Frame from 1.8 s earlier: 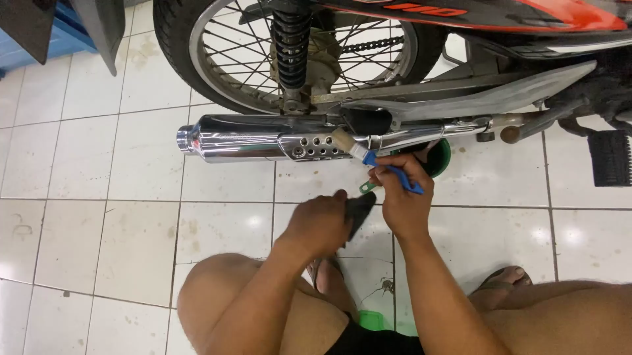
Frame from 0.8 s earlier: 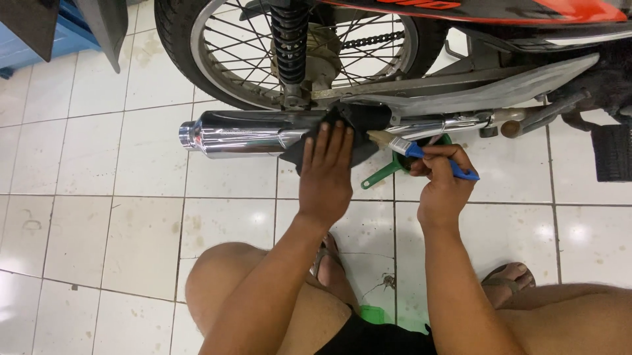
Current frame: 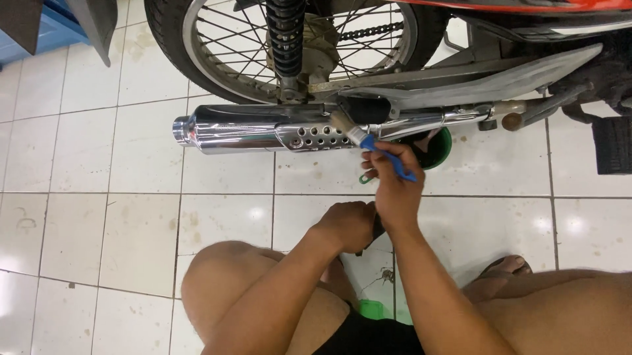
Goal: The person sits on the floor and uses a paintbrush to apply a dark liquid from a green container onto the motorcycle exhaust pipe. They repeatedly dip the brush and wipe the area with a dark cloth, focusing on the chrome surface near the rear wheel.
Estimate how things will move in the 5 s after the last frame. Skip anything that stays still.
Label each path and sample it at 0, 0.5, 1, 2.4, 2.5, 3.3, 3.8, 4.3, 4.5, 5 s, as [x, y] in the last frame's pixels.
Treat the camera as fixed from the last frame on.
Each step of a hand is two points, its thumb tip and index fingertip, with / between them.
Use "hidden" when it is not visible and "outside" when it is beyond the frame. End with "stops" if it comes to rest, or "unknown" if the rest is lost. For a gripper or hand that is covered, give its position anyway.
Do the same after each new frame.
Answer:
blue-handled paintbrush: [372, 145] [364, 146] [374, 153] [443, 141] [432, 145] [487, 154] [506, 155] [499, 157] [504, 155] [497, 154]
dark cloth: [375, 227] [364, 236] [359, 207] [389, 187] [388, 170] [373, 138] [413, 125] [386, 133] [399, 127] [390, 130]
left hand: [369, 229]/[365, 228] [367, 230]/[357, 234] [344, 219]/[346, 206] [391, 195]/[385, 179] [379, 184]/[381, 164] [387, 168]/[405, 139] [428, 145]/[440, 122] [392, 153]/[409, 125] [416, 139]/[431, 110] [397, 148]/[419, 129]
right hand: [376, 156]/[374, 149] [369, 153]/[366, 146] [381, 156]/[378, 153] [446, 148]/[442, 141] [437, 149]/[434, 145] [498, 158]/[493, 152] [518, 160]/[512, 153] [509, 161]/[504, 154] [514, 160]/[509, 153] [506, 159]/[503, 153]

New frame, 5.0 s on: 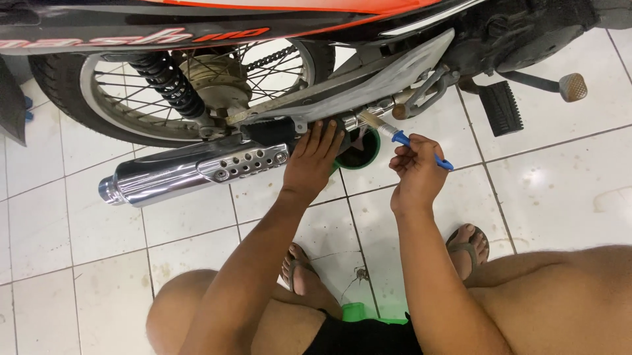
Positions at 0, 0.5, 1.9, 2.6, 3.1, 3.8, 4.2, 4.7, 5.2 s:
blue-handled paintbrush: [405, 141] [362, 144] [347, 153] [345, 159] [364, 153] [367, 147] [388, 136] [395, 139] [400, 136]
dark cloth: [318, 139] [306, 211] [313, 213] [315, 216] [315, 217] [315, 207] [315, 173] [314, 146] [328, 130]
left hand: [330, 154]/[342, 133] [316, 219]/[325, 212] [321, 225]/[324, 211] [323, 227]/[324, 213] [324, 229]/[325, 215] [315, 210]/[330, 202] [329, 187]/[341, 166] [331, 166]/[334, 137] [357, 132]/[360, 107]
right hand: [413, 143]/[410, 139] [365, 151]/[362, 142] [353, 161]/[349, 150] [349, 171]/[343, 160] [366, 163]/[360, 153] [373, 157]/[365, 148] [390, 146]/[388, 136] [398, 150]/[396, 138] [403, 148]/[402, 136]

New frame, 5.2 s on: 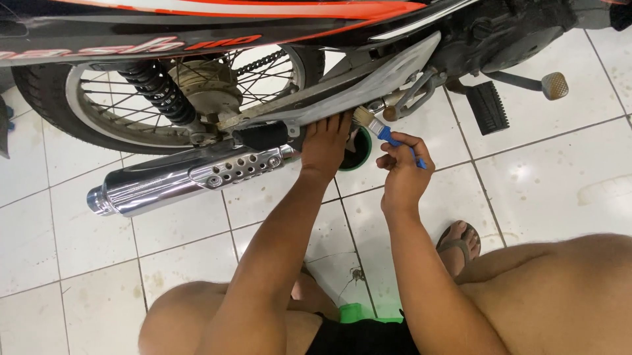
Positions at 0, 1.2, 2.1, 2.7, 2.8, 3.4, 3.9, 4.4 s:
blue-handled paintbrush: [389, 137] [337, 156] [336, 161] [349, 152] [337, 163] [349, 150] [347, 155] [356, 145]
dark cloth: [318, 133] [312, 234] stops
left hand: [347, 134]/[348, 110] [314, 235]/[329, 234] [318, 240]/[339, 228] [317, 238]/[334, 226] stops
right hand: [393, 149]/[391, 138] [342, 166]/[337, 154] [340, 166]/[336, 160] [352, 161]/[349, 152] [342, 169]/[338, 160] [352, 159]/[348, 150] [353, 160]/[348, 154] [359, 153]/[355, 146]

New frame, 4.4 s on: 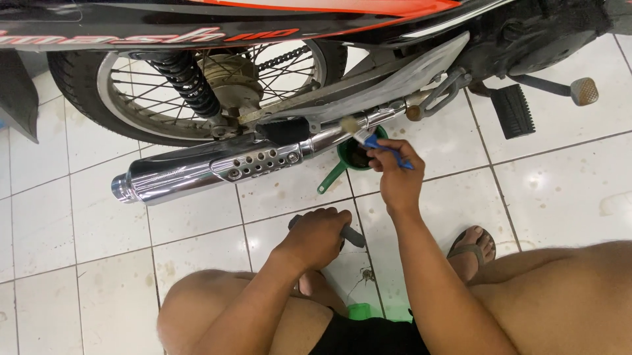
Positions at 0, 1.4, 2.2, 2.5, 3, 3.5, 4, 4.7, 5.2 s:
blue-handled paintbrush: [376, 143] [372, 146] [393, 139] [372, 145] [385, 141] [354, 156] [360, 153] [349, 161] [378, 147]
right hand: [378, 151]/[374, 144] [373, 153]/[369, 146] [391, 151]/[388, 142] [374, 159]/[365, 151] [386, 158]/[379, 150] [357, 170]/[353, 160] [364, 166]/[357, 157] [351, 174]/[348, 167] [377, 161]/[375, 152]

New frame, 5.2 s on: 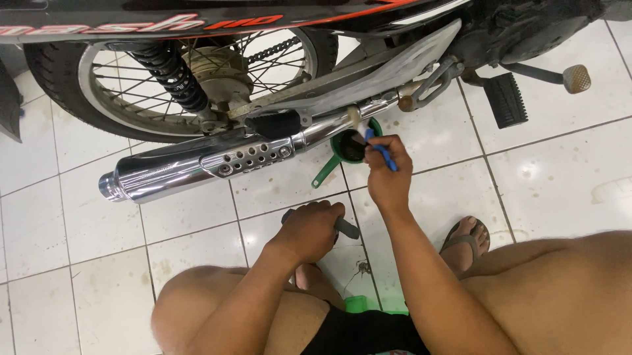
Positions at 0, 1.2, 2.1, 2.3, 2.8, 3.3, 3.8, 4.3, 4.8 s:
blue-handled paintbrush: [372, 139] [359, 139] [362, 133] [347, 148] [359, 151] [354, 151] [349, 146] [362, 146] [382, 133]
dark cloth: [323, 222] [323, 222] [323, 223] [322, 222] [323, 222] [323, 223] [323, 221] [322, 222] [314, 182]
left hand: [330, 229]/[341, 216] [328, 229]/[341, 217] [329, 230]/[340, 217] [330, 230]/[340, 217] [331, 231]/[340, 217] [330, 229]/[340, 220] [329, 230]/[339, 218] [328, 231]/[339, 219] [329, 196]/[341, 187]
right hand: [371, 154]/[368, 145] [357, 150]/[357, 144] [361, 147]/[361, 132] [350, 159]/[350, 148] [363, 156]/[359, 149] [357, 156]/[355, 150] [354, 148]/[351, 144] [367, 146]/[358, 139] [390, 138]/[382, 127]

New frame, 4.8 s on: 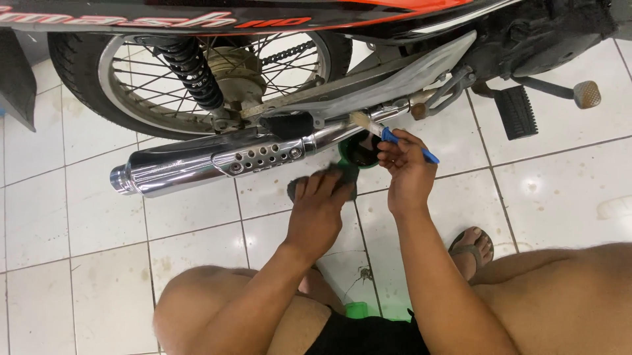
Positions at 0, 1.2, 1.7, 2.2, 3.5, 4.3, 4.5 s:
blue-handled paintbrush: [392, 137] [414, 143] [424, 143] [368, 150] [346, 154] [379, 141] [357, 153]
dark cloth: [323, 183] [335, 131] [344, 132] [306, 202] [329, 226] stops
left hand: [337, 197]/[349, 189] [339, 152]/[358, 126] [361, 145]/[373, 126] [320, 209]/[322, 200] [341, 240]/[338, 227] stops
right hand: [400, 143]/[392, 132] [441, 136]/[420, 140] [450, 136]/[428, 139] [375, 154]/[365, 151] [348, 163]/[342, 151] [378, 153]/[372, 139] [360, 160]/[352, 151]

